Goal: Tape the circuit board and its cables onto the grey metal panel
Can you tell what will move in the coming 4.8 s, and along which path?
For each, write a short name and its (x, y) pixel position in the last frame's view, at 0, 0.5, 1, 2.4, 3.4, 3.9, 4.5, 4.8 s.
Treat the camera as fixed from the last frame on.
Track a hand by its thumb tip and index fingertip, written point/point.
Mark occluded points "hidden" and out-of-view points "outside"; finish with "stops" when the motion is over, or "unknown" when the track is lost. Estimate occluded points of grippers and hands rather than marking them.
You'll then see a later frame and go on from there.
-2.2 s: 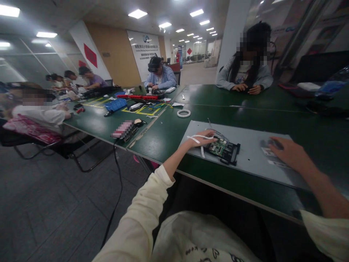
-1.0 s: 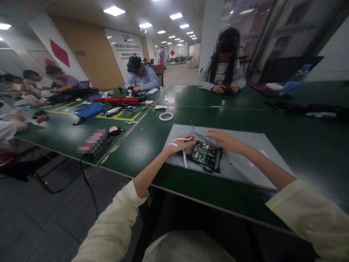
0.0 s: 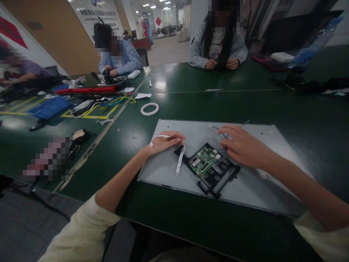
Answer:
green circuit board in black frame: (210, 167) (214, 158) (210, 162) (206, 159) stops
grey cable: (220, 132) (236, 153) (289, 168) (241, 141) (246, 156) (241, 148) (236, 150) (245, 144)
white tape strip: (181, 158) (192, 138) (195, 137) (186, 136) stops
white tape strip: (162, 136) (163, 137) (168, 145) (181, 175) stops
left hand: (181, 140)/(185, 140) (181, 139)/(185, 135) (185, 145)/(189, 136) (201, 179)/(204, 163) stops
right hand: (228, 148)/(225, 148) (242, 155)/(243, 159) (232, 155)/(231, 154) (222, 163)/(216, 147) (258, 157)/(251, 157) (251, 149)/(241, 148) (238, 147)/(230, 144) (204, 136)/(198, 132)

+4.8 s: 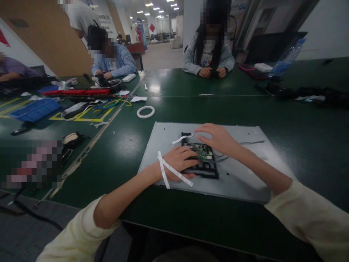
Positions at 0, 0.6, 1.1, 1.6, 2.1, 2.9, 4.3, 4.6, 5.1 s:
white tape strip: (182, 138) (178, 140) (183, 137) (194, 135) stops
white tape strip: (177, 173) (178, 174) (174, 166) (169, 162) (171, 162) (170, 158) hidden hidden (173, 160)
left hand: (196, 178)/(199, 164) (196, 177)/(200, 163) (194, 179)/(201, 159) (188, 179)/(199, 152) (189, 173)/(198, 154) (191, 172)/(192, 139) unknown
right hand: (199, 137)/(194, 133) (180, 137)/(178, 137) (189, 129)/(183, 128) (222, 127)/(210, 123) (230, 120)/(223, 116) (242, 134)/(237, 123) (225, 167)/(219, 140) (225, 166)/(218, 140) (225, 159)/(218, 139)

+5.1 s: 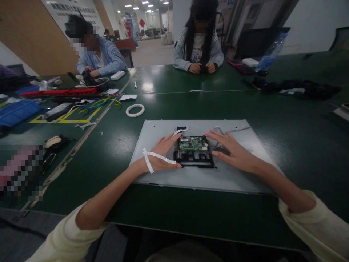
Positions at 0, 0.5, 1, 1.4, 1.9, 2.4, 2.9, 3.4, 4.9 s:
white tape strip: (181, 131) (181, 131) (181, 131) (181, 131) (181, 130) (180, 130) (172, 123) (183, 131) (179, 132)
white tape strip: (161, 157) (162, 157) (161, 157) (155, 139) (166, 125) (165, 122) (157, 115) (166, 122) (165, 123)
left hand: (181, 169)/(181, 134) (181, 168)/(181, 134) (181, 166)/(180, 132) (169, 136)/(168, 127) (180, 129)/(176, 132) (178, 131)/(176, 132) (173, 120)/(172, 120) (179, 131)/(180, 131) (177, 132)/(177, 134)

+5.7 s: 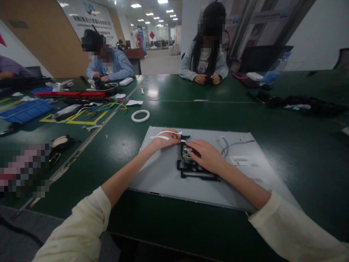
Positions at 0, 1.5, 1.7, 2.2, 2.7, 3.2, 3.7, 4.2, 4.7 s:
white tape strip: (170, 132) (162, 130) (162, 130) (164, 131) (162, 130) (174, 134) (175, 136) (182, 134) (217, 159)
left hand: (179, 141)/(178, 142) (171, 142)/(168, 142) (171, 142)/(168, 142) (173, 141)/(168, 143) (170, 142)/(167, 143) (180, 138)/(179, 138) (178, 133)/(176, 134) (179, 117)/(177, 137) (213, 162)/(207, 170)
right hand: (189, 152)/(185, 146) (190, 152)/(190, 145) (190, 152)/(190, 145) (190, 152)/(191, 145) (190, 152)/(190, 145) (195, 139)/(193, 144) (193, 139)/(193, 146) (199, 137)/(201, 144) (222, 153)/(226, 159)

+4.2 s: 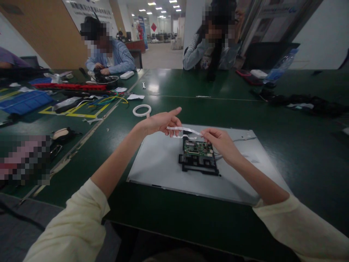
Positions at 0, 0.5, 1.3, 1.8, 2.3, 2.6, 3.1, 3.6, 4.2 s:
white tape strip: (185, 129) (220, 154) (215, 165) (215, 164) (206, 150) (206, 167) (195, 159) (187, 160) (185, 159)
left hand: (183, 111)/(180, 132) (215, 157)/(209, 165) (210, 174)/(203, 178) (210, 169)/(202, 173) (198, 148)/(185, 152) (199, 165)/(186, 166) (188, 151)/(186, 153) (181, 150)/(180, 152) (180, 151)/(180, 152)
right hand: (202, 132)/(204, 139) (225, 148)/(228, 154) (220, 158)/(223, 163) (221, 157)/(226, 163) (222, 161)/(219, 161) (212, 175)/(207, 159) (212, 179)/(207, 178) (200, 183)/(192, 181) (198, 183)/(189, 181)

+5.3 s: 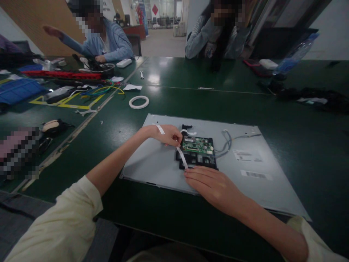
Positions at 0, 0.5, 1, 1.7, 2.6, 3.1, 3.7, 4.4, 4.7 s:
white tape strip: (183, 158) (183, 158) (183, 159) (182, 158) (183, 161) (184, 163) (183, 161) (185, 165) (184, 164)
left hand: (178, 147)/(176, 148) (178, 147)/(177, 147) (177, 148)/(176, 146) (176, 143)/(172, 143) (178, 149)/(174, 150) (184, 157)/(175, 150) (179, 153)/(173, 151) (186, 160)/(176, 151) (187, 160)/(177, 150)

